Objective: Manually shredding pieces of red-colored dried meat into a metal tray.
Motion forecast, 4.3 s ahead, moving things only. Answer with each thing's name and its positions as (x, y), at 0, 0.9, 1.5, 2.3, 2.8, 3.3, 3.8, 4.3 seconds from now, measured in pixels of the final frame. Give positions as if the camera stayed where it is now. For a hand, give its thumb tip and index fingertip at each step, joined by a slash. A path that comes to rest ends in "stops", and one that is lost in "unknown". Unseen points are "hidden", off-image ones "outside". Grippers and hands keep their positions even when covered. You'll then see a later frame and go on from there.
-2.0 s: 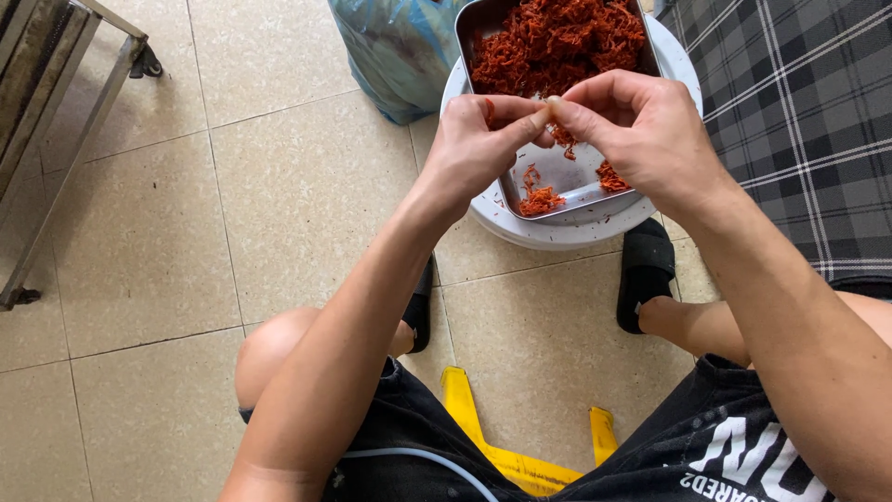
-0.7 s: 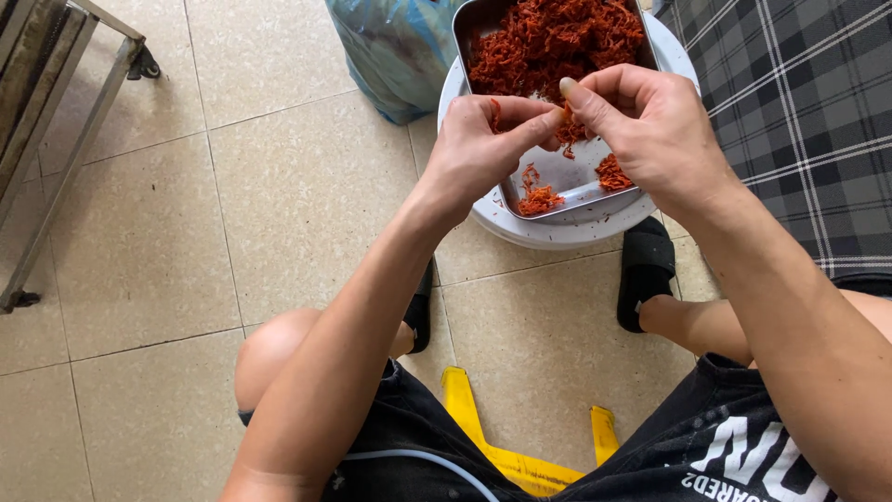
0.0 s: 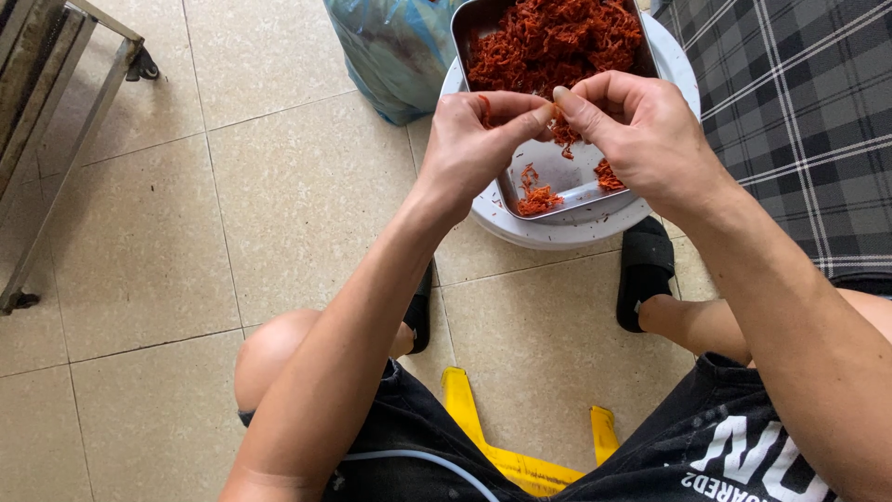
clump of red dried meat: (556, 123) (509, 147) (508, 143) (506, 158) (539, 127) (551, 122) (552, 124) (545, 130)
left hand: (548, 115)/(552, 109) (533, 175)/(531, 176) (533, 155)/(532, 167) (484, 62)/(540, 109) (579, 119)/(578, 143) (539, 104)/(559, 94) (562, 130)/(566, 128) (563, 133)/(571, 121)
right hand: (564, 100)/(554, 113) (577, 172)/(569, 157) (558, 182)/(541, 186) (552, 155)/(560, 152) (566, 110)/(557, 117) (595, 77)/(586, 90) (577, 93)/(571, 101) (573, 104)/(571, 96)

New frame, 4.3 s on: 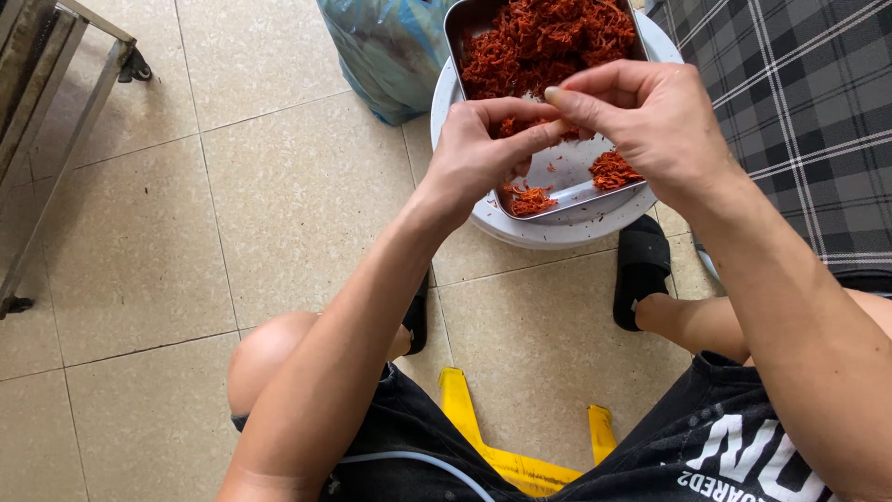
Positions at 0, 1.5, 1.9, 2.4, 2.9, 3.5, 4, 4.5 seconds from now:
clump of red dried meat: (537, 125) (540, 124) (539, 124) (541, 123) (541, 126) (492, 135) (498, 135) (507, 157)
left hand: (555, 128)/(563, 116) (537, 121)/(547, 115) (530, 122)/(535, 119) (541, 120)/(548, 121) (541, 125)/(548, 124) (524, 132)/(518, 128) (536, 136)/(538, 138) (536, 169)/(523, 173)
right hand: (564, 98)/(562, 91) (555, 104)/(552, 115) (563, 114)/(560, 111) (553, 104)/(548, 118) (549, 105)/(549, 120) (579, 88)/(575, 101) (559, 104)/(558, 117) (557, 143)/(558, 138)

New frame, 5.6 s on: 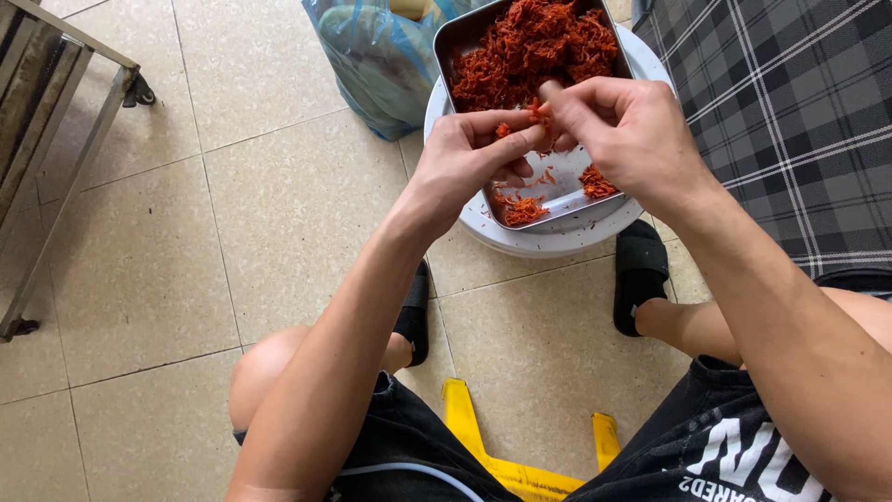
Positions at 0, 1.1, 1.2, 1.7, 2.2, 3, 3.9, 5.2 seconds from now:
clump of red dried meat: (534, 121) (533, 117) (533, 117) (503, 141) (510, 137) (523, 126) (530, 115) (533, 137)
left hand: (530, 135)/(540, 117) (526, 122)/(535, 124) (521, 121)/(531, 123) (508, 114)/(526, 130) (511, 116)/(527, 135) (512, 110)/(524, 110) (515, 121)/(529, 112) (520, 128)/(528, 128)
right hand: (547, 103)/(539, 116) (553, 104)/(536, 110) (551, 106)/(534, 112) (544, 134)/(547, 145) (538, 109)/(537, 119) (554, 92)/(546, 104) (546, 101)/(538, 106) (546, 123)/(548, 131)

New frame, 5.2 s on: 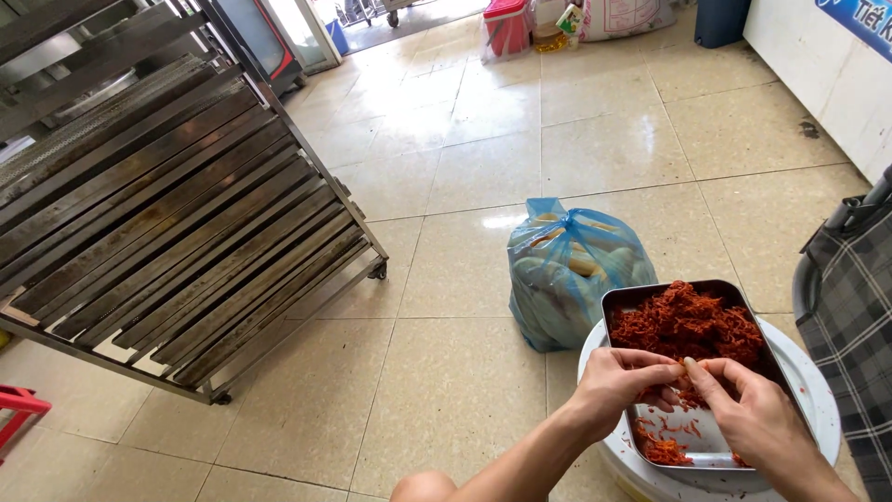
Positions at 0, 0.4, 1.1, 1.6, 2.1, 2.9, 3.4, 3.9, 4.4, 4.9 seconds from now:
clump of red dried meat: (680, 376) (680, 375) (683, 373) (684, 388) (683, 372) (683, 374) (643, 406) (638, 403) (638, 372) (650, 383)
left hand: (670, 366)/(677, 368) (667, 364)/(675, 364) (669, 367)/(680, 369) (675, 373)/(687, 378) (666, 362)/(679, 362) (662, 370)/(671, 373) (667, 398)/(664, 401) (663, 373)/(661, 383) (644, 348)/(662, 356) (657, 361)/(673, 347)
right hand: (694, 370)/(695, 377) (704, 371)/(699, 368) (705, 359)/(708, 373) (692, 368)/(695, 376) (706, 361)/(702, 369) (707, 363)/(705, 368) (702, 405)/(692, 395) (690, 411)/(678, 406) (711, 404)/(701, 396) (676, 372)/(681, 366)

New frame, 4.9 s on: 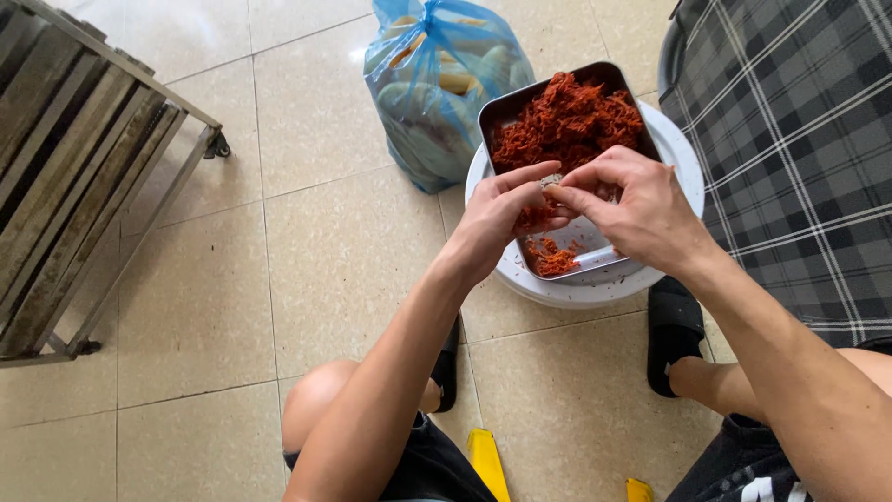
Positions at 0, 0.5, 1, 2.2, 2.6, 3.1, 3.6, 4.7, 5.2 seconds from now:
clump of red dried meat: (535, 212) (549, 205) (555, 191) (562, 188) (570, 180) (564, 183) (566, 176) (560, 186) (565, 197)
left hand: (540, 185)/(556, 163) (544, 190)/(570, 184) (555, 184)/(572, 181) (559, 177)/(568, 175) (555, 170)/(566, 167) (559, 174)/(565, 170) (551, 172)/(558, 169) (562, 186)/(568, 183) (554, 192)/(563, 191)
right hand: (560, 192)/(565, 183) (563, 188)/(568, 194) (579, 174)/(573, 185) (566, 167)/(568, 174) (591, 151)/(576, 163) (573, 164)/(564, 180) (586, 157)/(576, 158) (576, 170)/(571, 187) (576, 183)/(571, 179)

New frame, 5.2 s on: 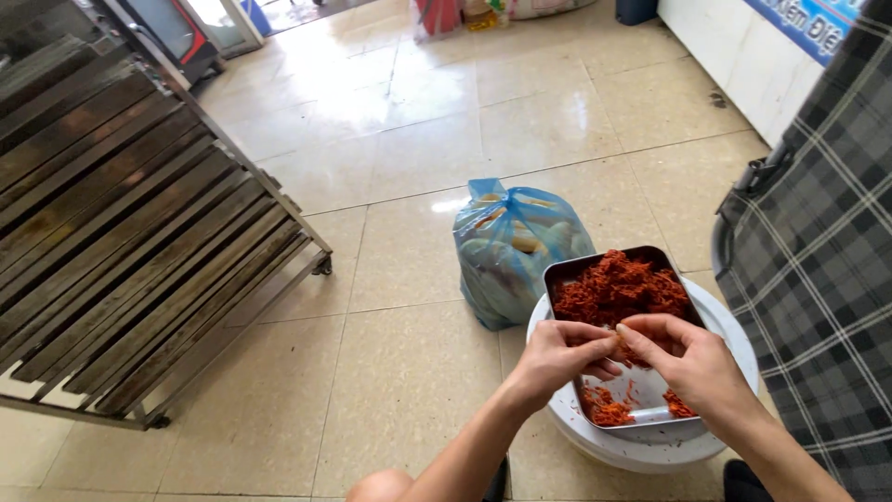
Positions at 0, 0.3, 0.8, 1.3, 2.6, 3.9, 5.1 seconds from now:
clump of red dried meat: (619, 346) (616, 342) (620, 346) (600, 351) (621, 334) (605, 346) (631, 357)
left hand: (608, 340)/(616, 341) (605, 340)/(611, 343) (606, 331)/(617, 345) (599, 322)/(615, 345) (609, 334)/(621, 322) (604, 324)/(627, 326) (622, 348)/(628, 352)
right hand: (628, 336)/(625, 332) (634, 329)/(636, 336) (629, 337)/(630, 339) (628, 340)/(635, 341) (638, 320)/(630, 325) (650, 318)/(642, 327) (639, 333)/(635, 347)

